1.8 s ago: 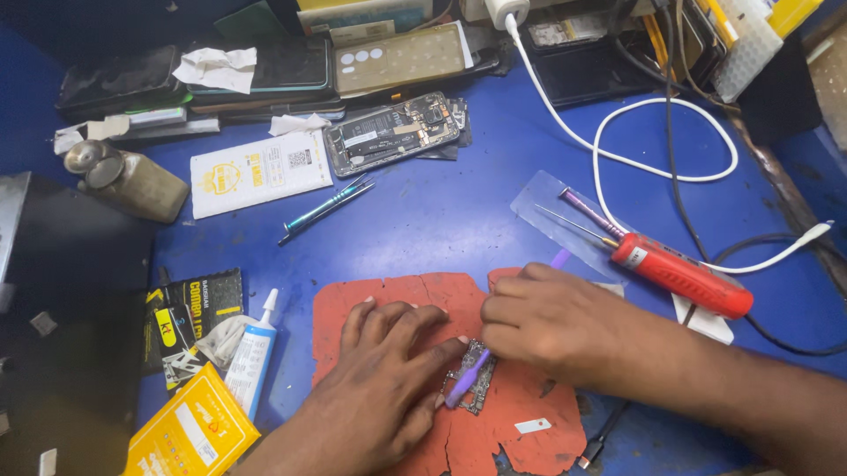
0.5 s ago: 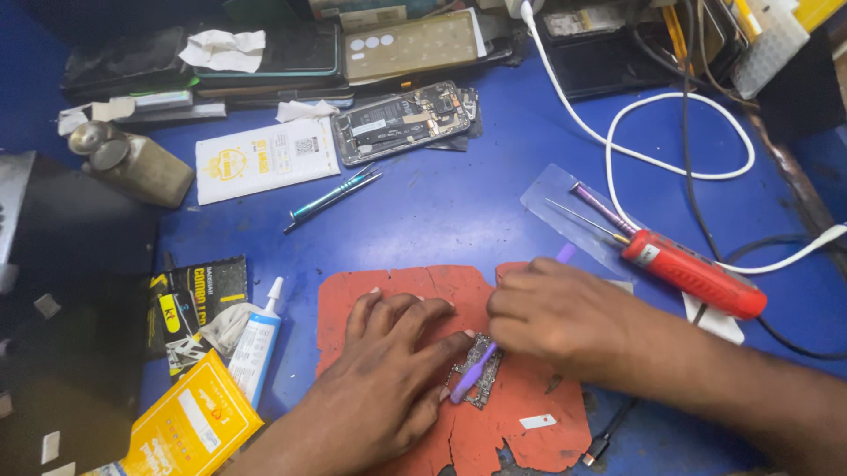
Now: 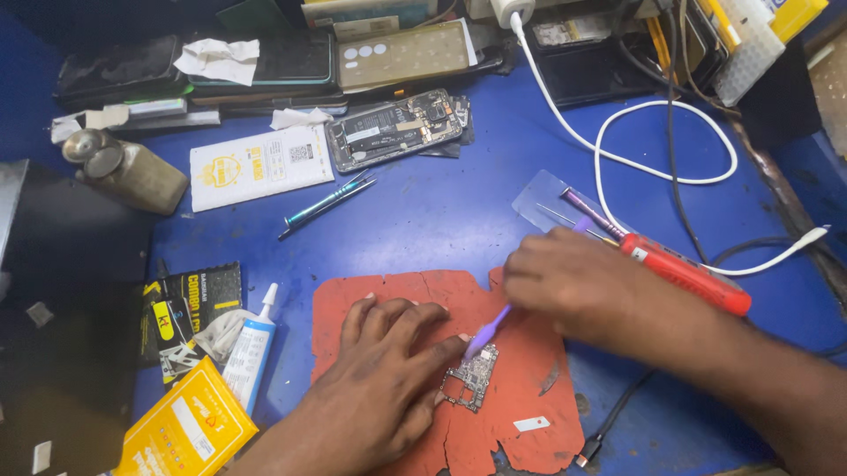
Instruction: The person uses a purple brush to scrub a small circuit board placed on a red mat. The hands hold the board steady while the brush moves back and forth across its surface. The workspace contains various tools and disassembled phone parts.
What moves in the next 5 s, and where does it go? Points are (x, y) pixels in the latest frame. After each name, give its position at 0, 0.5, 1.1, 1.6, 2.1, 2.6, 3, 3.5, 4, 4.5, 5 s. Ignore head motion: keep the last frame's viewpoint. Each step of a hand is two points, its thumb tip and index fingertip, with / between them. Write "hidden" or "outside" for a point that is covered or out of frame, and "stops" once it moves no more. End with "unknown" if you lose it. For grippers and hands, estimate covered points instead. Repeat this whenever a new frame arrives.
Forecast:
purple toothbrush: (525, 288) (510, 323) (509, 326) (531, 282) (509, 325) (525, 293) (505, 327) (530, 287) (508, 321) (530, 285) (510, 327)
right hand: (532, 320)/(516, 312) (538, 346)/(524, 336) (524, 341)/(519, 333) (534, 313)/(518, 310) (527, 343)/(521, 335) (525, 327)/(512, 316) (529, 348)/(522, 338) (535, 320)/(512, 310) (524, 332)/(523, 326) (532, 311)/(519, 309) (546, 350)/(530, 338)

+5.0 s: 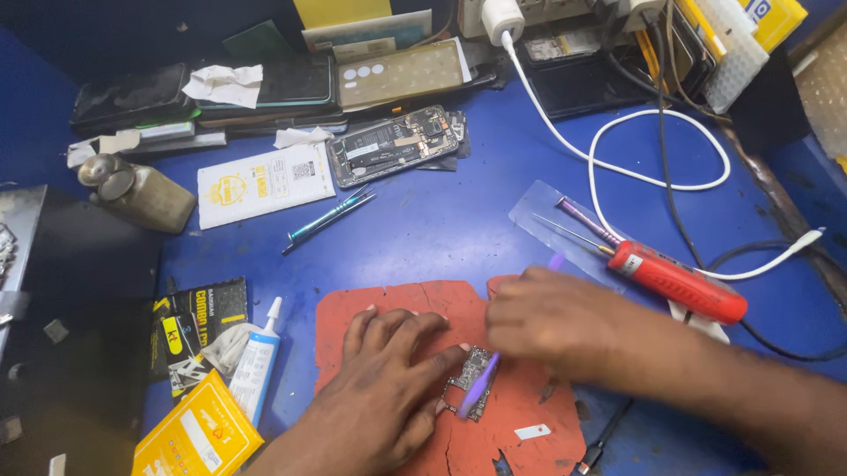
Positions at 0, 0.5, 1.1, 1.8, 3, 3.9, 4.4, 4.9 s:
purple toothbrush: (510, 335) (528, 300) (534, 297) (514, 316) (525, 296) (503, 214) (140, 127) (124, 129)
left hand: (434, 409)/(455, 358) (431, 410)/(456, 359) (430, 410)/(455, 359) (433, 407)/(456, 358) (431, 409)/(458, 358) (420, 411)/(446, 359) (417, 393)/(442, 343) (417, 393)/(441, 348)
right hand: (546, 356)/(529, 344) (532, 329)/(518, 327) (537, 322)/(523, 320) (531, 344)/(516, 335) (526, 329)/(496, 315) (526, 228)/(493, 200) (178, 125)/(156, 117) (152, 129)/(115, 129)

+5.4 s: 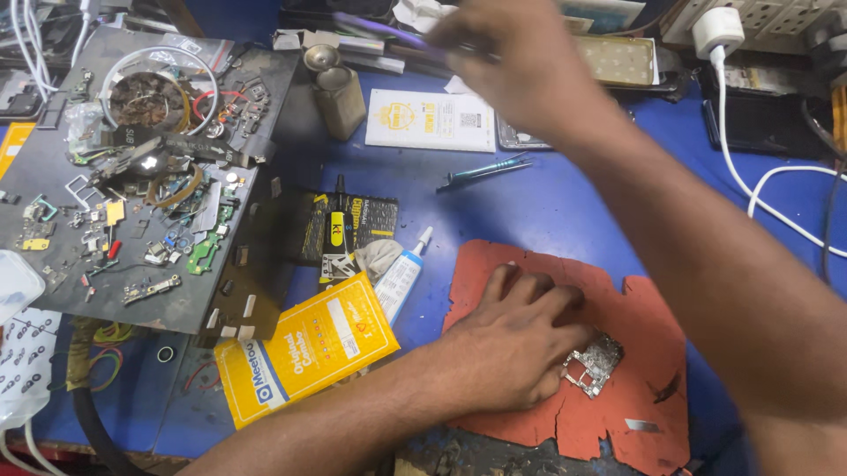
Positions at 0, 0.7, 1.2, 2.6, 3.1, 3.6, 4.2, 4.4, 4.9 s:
purple toothbrush: (413, 38) (689, 300) (690, 297) (666, 308) (690, 284) (676, 292) (684, 282) (677, 289) (660, 314)
left hand: (555, 373)/(590, 338) (584, 362)/(614, 324) (579, 362)/(604, 325) (572, 367)/(599, 328) (579, 368)/(603, 328) (576, 365)/(603, 318) (578, 366)/(604, 321) (576, 366)/(602, 323) (574, 369)/(598, 330)
right hand: (450, 60)/(429, 36) (706, 320)/(698, 307) (702, 327)/(690, 311) (691, 323)/(677, 308) (689, 311)/(682, 299) (682, 316)/(671, 302) (695, 308)/(684, 295) (691, 306)/(676, 293) (686, 328)/(669, 314)

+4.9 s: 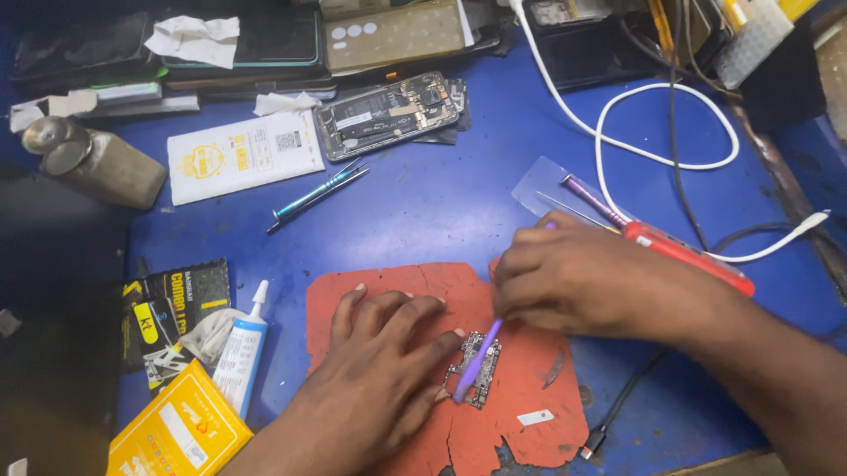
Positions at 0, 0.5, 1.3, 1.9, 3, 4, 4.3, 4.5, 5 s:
purple toothbrush: (504, 311) (514, 294) (498, 319) (493, 320) (510, 279) (516, 268) (516, 274) (492, 317) (521, 268)
right hand: (530, 318)/(512, 307) (522, 318)/(511, 311) (524, 326)/(509, 317) (514, 325)/(503, 313) (516, 296)/(515, 293) (506, 286)/(523, 284) (513, 285)/(519, 286) (518, 302)/(510, 301) (510, 278)/(522, 280)

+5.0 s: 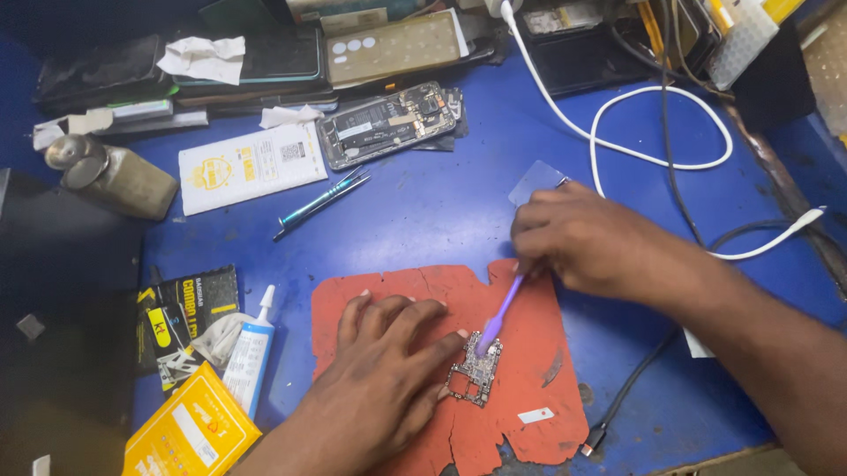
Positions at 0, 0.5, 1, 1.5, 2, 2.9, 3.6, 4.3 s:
purple toothbrush: (524, 268) (507, 308) (513, 299) (511, 308) (506, 284) (520, 265) (520, 262) (500, 294)
right hand: (513, 279)/(525, 280) (543, 301)/(515, 299) (538, 300)/(508, 292) (542, 311)/(515, 307) (534, 286)/(502, 282) (513, 279)/(527, 280) (514, 283)/(513, 280) (529, 294)/(505, 285)

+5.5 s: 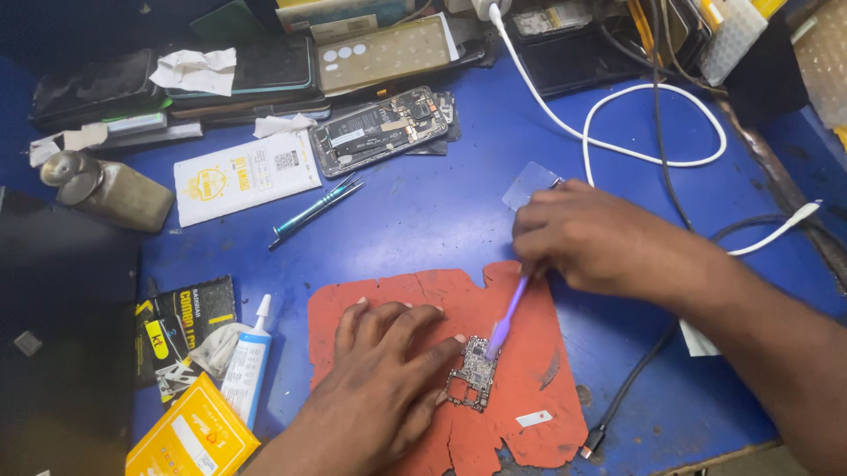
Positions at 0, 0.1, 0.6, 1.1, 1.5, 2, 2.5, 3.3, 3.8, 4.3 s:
purple toothbrush: (528, 270) (509, 311) (521, 284) (507, 310) (499, 328) (527, 266) (505, 306) (522, 273) (505, 294) (510, 290)
right hand: (533, 277)/(532, 280) (548, 299)/(521, 295) (546, 293)/(522, 292) (544, 305)/(517, 301) (533, 308)/(518, 311) (536, 276)/(530, 278) (538, 287)/(520, 289) (544, 285)/(519, 283) (538, 290)/(504, 287) (528, 301)/(512, 294)

